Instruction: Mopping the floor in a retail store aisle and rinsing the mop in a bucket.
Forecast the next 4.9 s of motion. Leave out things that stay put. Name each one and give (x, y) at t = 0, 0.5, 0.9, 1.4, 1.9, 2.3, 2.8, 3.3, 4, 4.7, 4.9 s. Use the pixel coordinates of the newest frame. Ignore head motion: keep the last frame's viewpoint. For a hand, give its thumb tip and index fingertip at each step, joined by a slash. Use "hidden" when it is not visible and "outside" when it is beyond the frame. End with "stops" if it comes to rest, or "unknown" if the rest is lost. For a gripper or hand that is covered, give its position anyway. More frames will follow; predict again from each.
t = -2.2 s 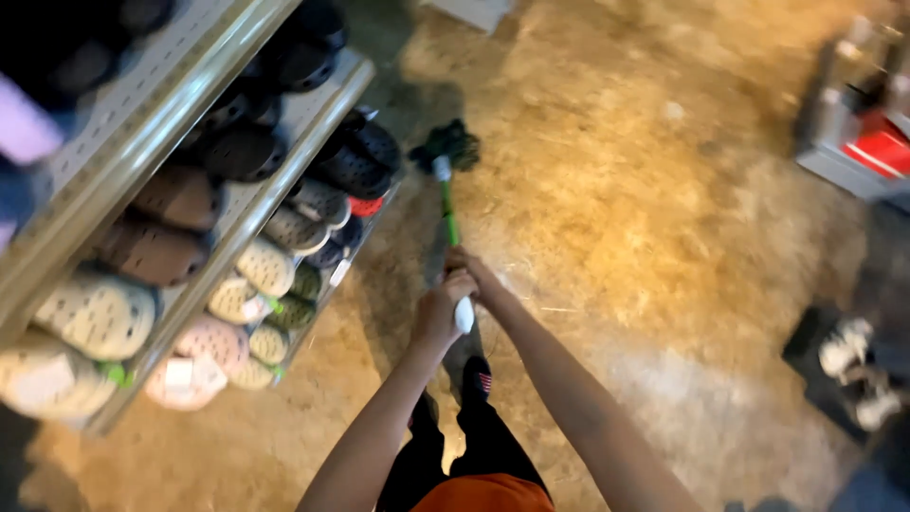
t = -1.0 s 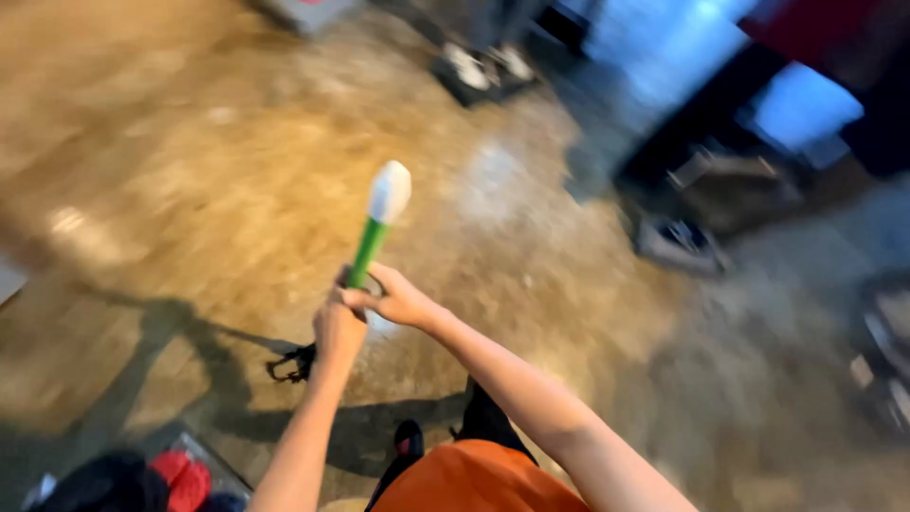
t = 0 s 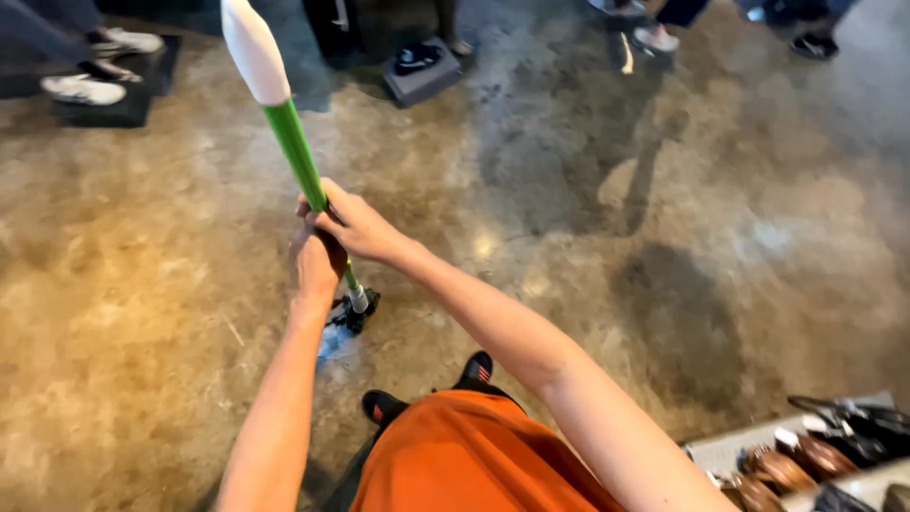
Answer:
green-handled mop: (330, 228) (535, 173) (676, 132) (883, 109) outside outside outside outside outside outside outside
left hand: (335, 226)/(333, 217) (532, 168)/(530, 167) (673, 133)/(675, 134) (862, 120)/(868, 119) outside outside outside outside outside outside outside
right hand: (314, 216)/(304, 198) (538, 141)/(540, 126) (687, 106)/(696, 96) outside outside outside outside outside outside outside outside

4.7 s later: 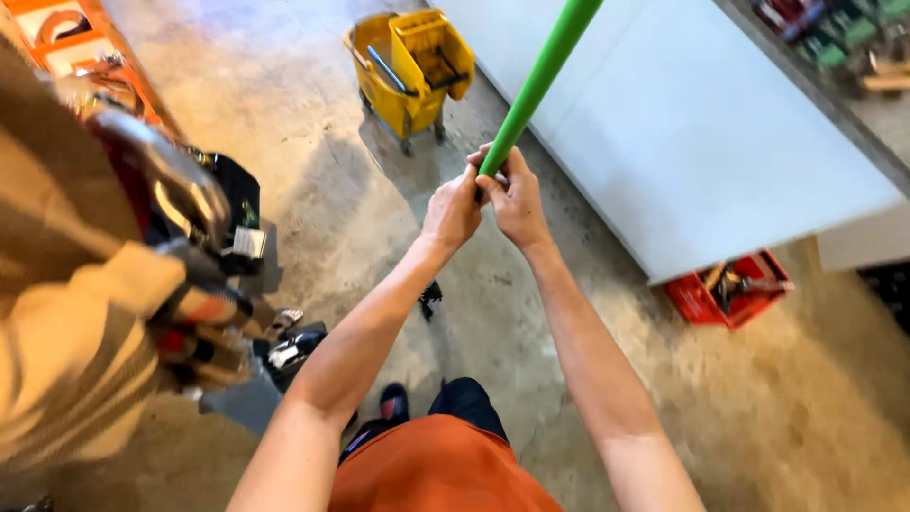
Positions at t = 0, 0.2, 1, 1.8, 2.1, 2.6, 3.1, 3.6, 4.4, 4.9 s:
green-handled mop: (481, 185) (462, 99) outside outside outside outside outside outside outside outside
left hand: (484, 191)/(480, 166) (459, 115)/(456, 85) outside outside outside outside outside outside outside outside
right hand: (481, 177)/(484, 150) (461, 97)/(461, 67) outside outside outside outside outside outside outside outside

